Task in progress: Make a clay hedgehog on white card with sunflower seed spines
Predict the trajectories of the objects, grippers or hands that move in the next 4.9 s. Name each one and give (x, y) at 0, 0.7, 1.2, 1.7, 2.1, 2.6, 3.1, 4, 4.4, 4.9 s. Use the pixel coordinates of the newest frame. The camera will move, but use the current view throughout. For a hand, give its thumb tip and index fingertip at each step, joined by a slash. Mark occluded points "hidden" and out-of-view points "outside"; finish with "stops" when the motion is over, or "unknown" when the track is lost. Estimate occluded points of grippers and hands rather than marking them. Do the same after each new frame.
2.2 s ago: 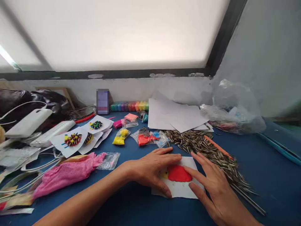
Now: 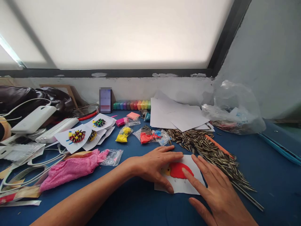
right hand: (188, 194)/(183, 170) (181, 188)/(176, 168) (181, 184)/(178, 166) (181, 183)/(178, 163) (184, 184)/(181, 164) (188, 186)/(185, 167) (184, 190)/(178, 172) (178, 188)/(174, 167) (178, 195)/(174, 172) (184, 189)/(181, 173)

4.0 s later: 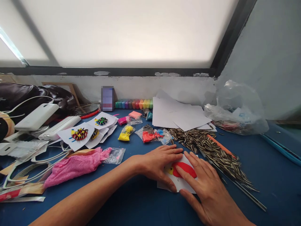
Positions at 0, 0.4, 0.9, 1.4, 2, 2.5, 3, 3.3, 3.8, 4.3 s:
right hand: (181, 188)/(177, 167) (181, 194)/(177, 171) (187, 189)/(184, 173) (190, 185)/(186, 172) (188, 191)/(181, 174) (185, 190)/(180, 171) (192, 186)/(189, 171) (192, 188)/(186, 174) (183, 185)/(179, 168) (185, 181)/(181, 164)

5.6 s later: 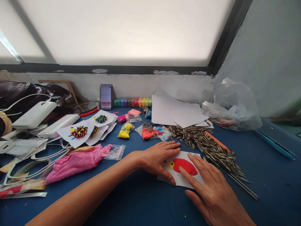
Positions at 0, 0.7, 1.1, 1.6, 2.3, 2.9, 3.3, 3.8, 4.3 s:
left hand: (176, 188)/(183, 150) (177, 186)/(184, 150) (177, 187)/(184, 152) (177, 188)/(184, 153) (177, 187)/(185, 155) (180, 174)/(186, 150) (162, 150)/(166, 145) (160, 135)/(164, 137) (154, 133)/(157, 129)
right hand: (187, 185)/(180, 167) (182, 190)/(178, 169) (198, 185)/(191, 170) (196, 185)/(188, 172) (196, 186)/(190, 171) (203, 170)/(196, 159) (200, 156)/(188, 151) (191, 147)/(185, 150) (190, 152)/(183, 147)

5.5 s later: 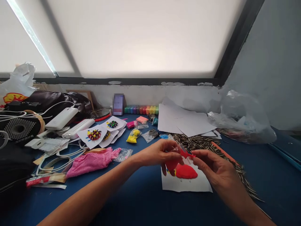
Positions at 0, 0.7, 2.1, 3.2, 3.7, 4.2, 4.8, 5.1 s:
small plastic bag of red clay: (176, 160) (183, 166) (183, 171) (177, 173) (182, 173) (184, 179) (185, 179) (180, 174)
left hand: (186, 156)/(184, 158) (188, 161)/(188, 169) (192, 158)/(200, 156) (193, 164)/(189, 169) (193, 165)/(190, 170) (195, 170)/(191, 175) (200, 174)/(194, 173) (197, 168)/(194, 172)
right hand: (192, 157)/(189, 154) (192, 158)/(191, 166) (185, 161)/(180, 166) (184, 168)/(192, 176) (181, 169)/(196, 178) (181, 175)/(191, 177) (183, 171)/(192, 177) (189, 169)/(196, 178)

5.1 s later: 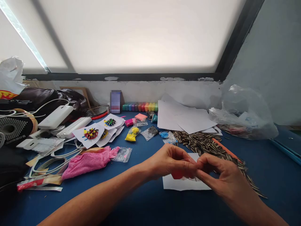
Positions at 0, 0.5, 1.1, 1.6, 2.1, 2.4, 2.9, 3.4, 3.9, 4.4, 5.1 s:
small plastic bag of red clay: (182, 173) (182, 170) (179, 163) (179, 164) (177, 165) (155, 145) (142, 142) stops
small plastic bag of blue clay: (166, 136) (166, 136) (166, 136) (166, 136) (166, 136) (166, 136) (166, 136) (165, 139) (160, 138) (178, 155) (178, 155)
left hand: (200, 168)/(197, 171) (201, 163)/(191, 163) (192, 151)/(184, 154) (193, 153)/(192, 156) (188, 157)/(190, 159) (153, 135)/(158, 138) (167, 141)/(166, 140) (163, 139)/(164, 140) (160, 138)/(163, 134) (184, 141)/(181, 144) (187, 138)/(183, 144)
right hand: (191, 168)/(198, 177) (190, 166)/(191, 174) (193, 158)/(193, 167) (192, 162)/(191, 170) (189, 163)/(188, 171) (207, 157)/(206, 165) (207, 147)/(204, 160) (197, 153)/(198, 156) (196, 157)/(195, 160) (191, 152)/(189, 153) (189, 151)/(189, 150)

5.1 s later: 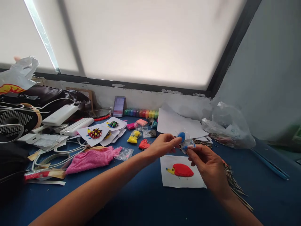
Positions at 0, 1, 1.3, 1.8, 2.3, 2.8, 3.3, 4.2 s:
small plastic bag of blue clay: (184, 140) (187, 154) (186, 154) (185, 156) (184, 156) (181, 154) (182, 153) (178, 148)
left hand: (185, 139)/(181, 145) (186, 149)/(183, 155) (185, 152)/(185, 155) (183, 154)/(186, 158) (186, 152)/(184, 155) (181, 150)/(183, 154) (189, 155)/(184, 154) (180, 150)/(177, 148)
right hand: (186, 149)/(186, 150) (187, 155)/(185, 158) (188, 154)/(186, 160) (186, 155)/(186, 164) (182, 158)/(185, 163) (182, 158)/(182, 154) (183, 158)/(182, 158) (189, 155)/(190, 160)

